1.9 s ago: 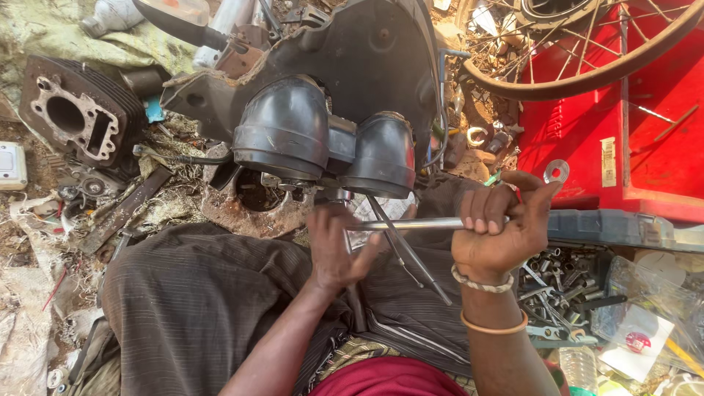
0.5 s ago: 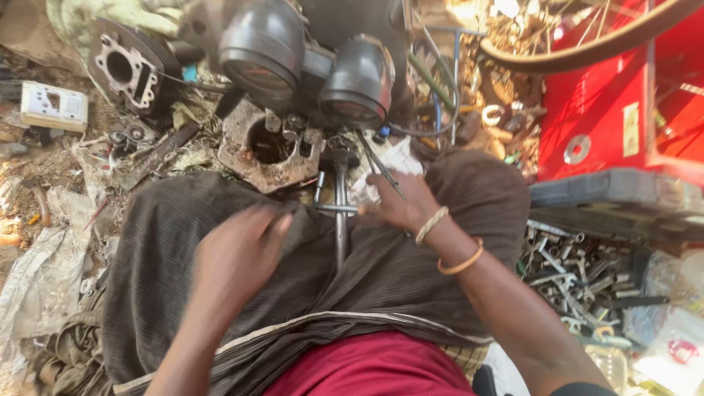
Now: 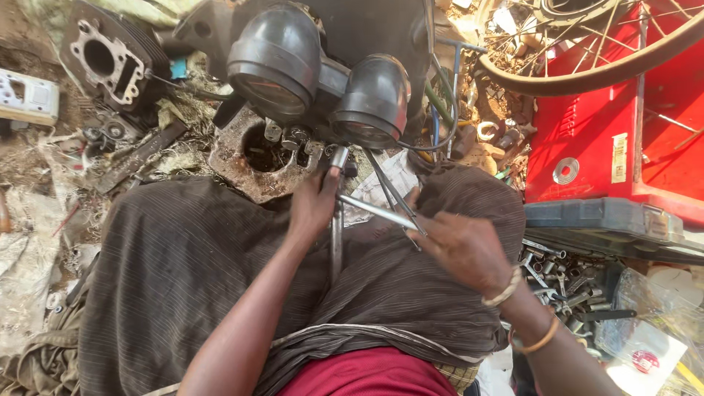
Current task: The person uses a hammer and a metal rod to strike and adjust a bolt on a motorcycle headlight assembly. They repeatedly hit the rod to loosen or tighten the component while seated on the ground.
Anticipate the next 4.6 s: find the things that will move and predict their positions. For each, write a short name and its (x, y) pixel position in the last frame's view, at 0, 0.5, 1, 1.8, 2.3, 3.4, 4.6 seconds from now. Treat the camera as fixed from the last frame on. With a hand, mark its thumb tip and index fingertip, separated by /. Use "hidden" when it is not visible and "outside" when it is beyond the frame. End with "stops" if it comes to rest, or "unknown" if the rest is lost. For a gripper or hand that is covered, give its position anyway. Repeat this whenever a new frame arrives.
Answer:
L-shaped chrome socket wrench: (376, 211) (395, 184) (413, 180) (429, 182) (414, 192) (414, 179) (453, 221)
left hand: (332, 174)/(333, 182) (338, 157)/(350, 171) (346, 162)/(342, 163) (390, 170)/(377, 176) (392, 182)/(383, 178) (340, 148)/(349, 159) (335, 213)/(334, 205)
right hand: (413, 239)/(412, 219) (445, 151)/(450, 150) (549, 156)/(499, 134) (561, 170)/(506, 146) (516, 166)/(498, 166) (525, 139)/(474, 125) (539, 177)/(514, 172)

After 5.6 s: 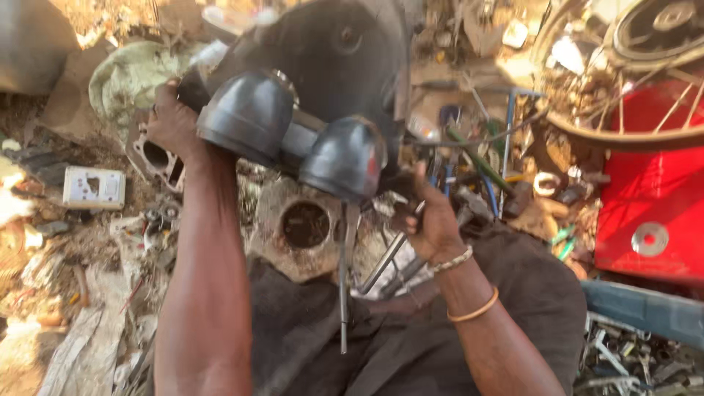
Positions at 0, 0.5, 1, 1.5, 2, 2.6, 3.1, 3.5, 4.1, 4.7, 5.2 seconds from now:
L-shaped chrome socket wrench: (385, 260) (396, 280) (394, 276) (391, 234) (368, 231) (363, 236) (382, 241) (385, 238) (347, 230) (367, 222) (357, 220)
black motorcycle headlight and gauge assembly: (308, 105) (292, 92) stops
left hand: (168, 84)/(185, 85) (173, 153)/(178, 153) (330, 235)/(338, 250) (336, 189)/(329, 190) (328, 180)/(329, 193) (343, 197)/(335, 201) (331, 196)/(326, 206) (334, 195)/(327, 208) (330, 195)/(323, 210) (324, 193)/(307, 187) (322, 186)/(308, 177)
right hand: (419, 175)/(415, 186) (443, 201)/(417, 202) (498, 233)/(483, 259) (472, 211)/(449, 222) (396, 226)/(381, 214) (373, 217)/(362, 200) (447, 300)/(474, 232) (515, 326)/(555, 289) (395, 256)/(383, 234) (439, 219)/(428, 194) (425, 217)/(414, 184)

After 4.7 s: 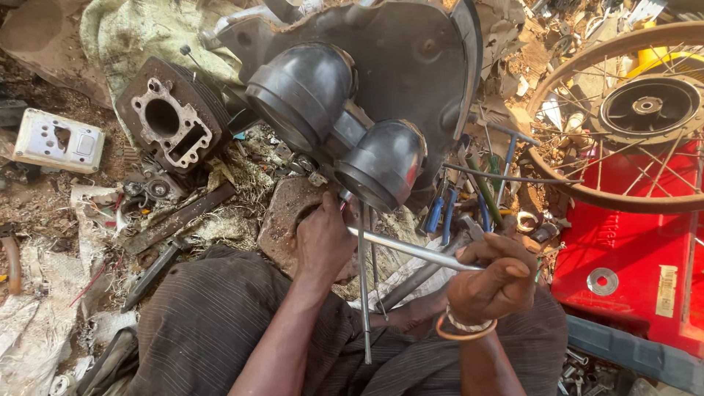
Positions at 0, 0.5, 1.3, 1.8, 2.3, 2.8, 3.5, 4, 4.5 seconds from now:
L-shaped chrome socket wrench: (409, 250) (407, 248) (391, 254) (388, 235) (398, 241) (417, 240) (431, 248) (428, 246) (438, 248)
left hand: (351, 208)/(330, 197) (352, 201)/(336, 188) (348, 219)/(343, 193) (341, 184)/(349, 186) (343, 179)/(353, 191) (342, 180)/(350, 188) (357, 187)/(366, 189) (353, 191)/(360, 188) (392, 233)/(384, 215)
right hand: (517, 267)/(492, 238) (528, 268)/(501, 230) (423, 281)/(423, 267) (410, 269)/(411, 258) (426, 249)/(425, 234) (540, 315)/(532, 252) (545, 318)/(589, 243) (578, 277)/(540, 201) (558, 255)/(511, 201)

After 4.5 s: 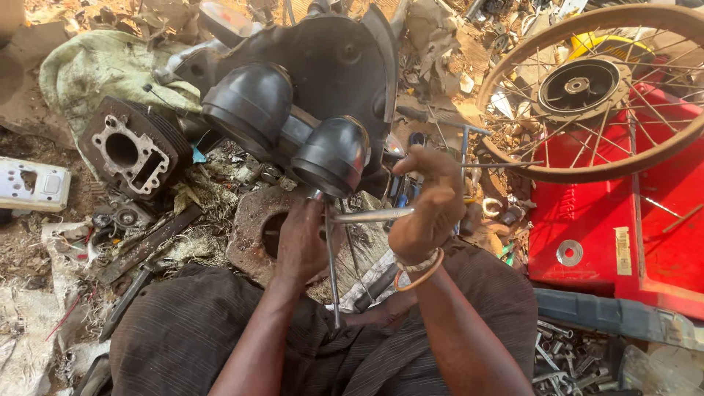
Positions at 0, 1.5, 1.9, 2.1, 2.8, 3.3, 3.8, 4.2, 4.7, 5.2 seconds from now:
green-handled hammer: hidden (456, 182) (464, 194) (494, 182) (703, 188) (435, 306) (429, 317) (423, 312) (412, 292) (422, 293)
left hand: (340, 216)/(329, 200) (321, 195)/(315, 190) (321, 195)/(309, 185) (318, 193)/(308, 187) (321, 188)/(308, 178) (324, 196)/(306, 171) (314, 190)/(299, 166) (314, 186)/(302, 168) (317, 189)/(306, 175) (316, 190)/(310, 178)
right hand: (450, 191)/(414, 156) (453, 199)/(469, 184) (462, 205)/(460, 201) (495, 192)/(482, 192) (679, 219)/(703, 185) (439, 313)/(420, 312) (442, 299)/(421, 294) (437, 288)/(418, 294) (430, 284)/(410, 296) (439, 274)/(423, 284)

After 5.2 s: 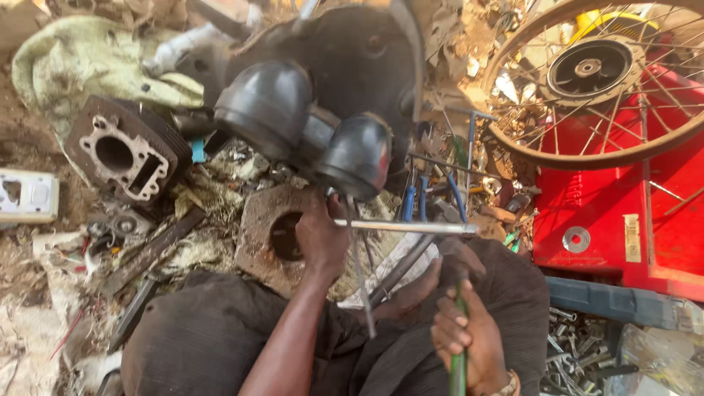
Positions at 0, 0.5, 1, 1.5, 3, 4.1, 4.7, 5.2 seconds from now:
L-shaped chrome socket wrench: (398, 227) (397, 215) (398, 219) (401, 219) (302, 200) (402, 235) (414, 239) (417, 213)
green-handled hammer: (459, 310) (444, 320) (468, 324) (482, 327) (449, 311) (437, 271) (444, 274) (454, 296)
left hand: (335, 197)/(327, 184) (336, 199)/(330, 185) (335, 197)/(329, 186) (339, 190)/(332, 181) (344, 204)/(348, 211) (342, 200)/(327, 180) (380, 214)/(365, 220) (376, 199)/(364, 208)
right hand: (468, 284)/(452, 294) (451, 311)/(431, 327) (473, 286)/(460, 296) (488, 283)/(477, 292) (451, 279)/(440, 291) (453, 235)/(438, 247) (449, 233)/(441, 245) (471, 264)/(445, 275)

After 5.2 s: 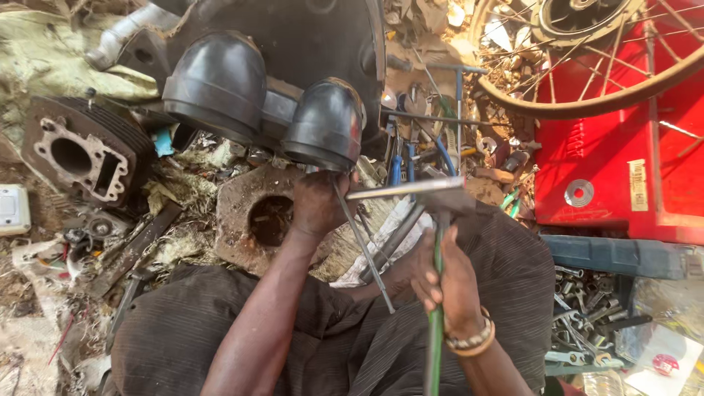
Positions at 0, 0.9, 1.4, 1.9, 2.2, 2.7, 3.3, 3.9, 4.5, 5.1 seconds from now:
L-shaped chrome socket wrench: (398, 189) (388, 187) (380, 179) (383, 168) (394, 181) (398, 193) (385, 171) (385, 187) (376, 172) (332, 175)
green-handled hammer: (439, 270) (422, 275) (419, 267) (417, 273) (462, 275) (454, 292) (395, 260) (425, 268) (460, 280) (362, 262)
left hand: (354, 179)/(344, 190) (344, 174)/(337, 189) (355, 180)/(339, 190) (344, 175)/(339, 175) (351, 177)/(342, 183) (352, 189)/(345, 199) (345, 179)/(340, 185) (341, 179)/(339, 193) (339, 177)/(335, 182) (338, 172)/(344, 177)
right hand: (455, 235)/(429, 249) (439, 238)/(421, 250) (436, 250)/(420, 261) (435, 248)/(418, 261) (476, 233)/(469, 244) (472, 243)/(460, 255) (425, 231)/(409, 255) (437, 242)/(423, 255) (479, 232)/(458, 243) (395, 240)/(375, 254)

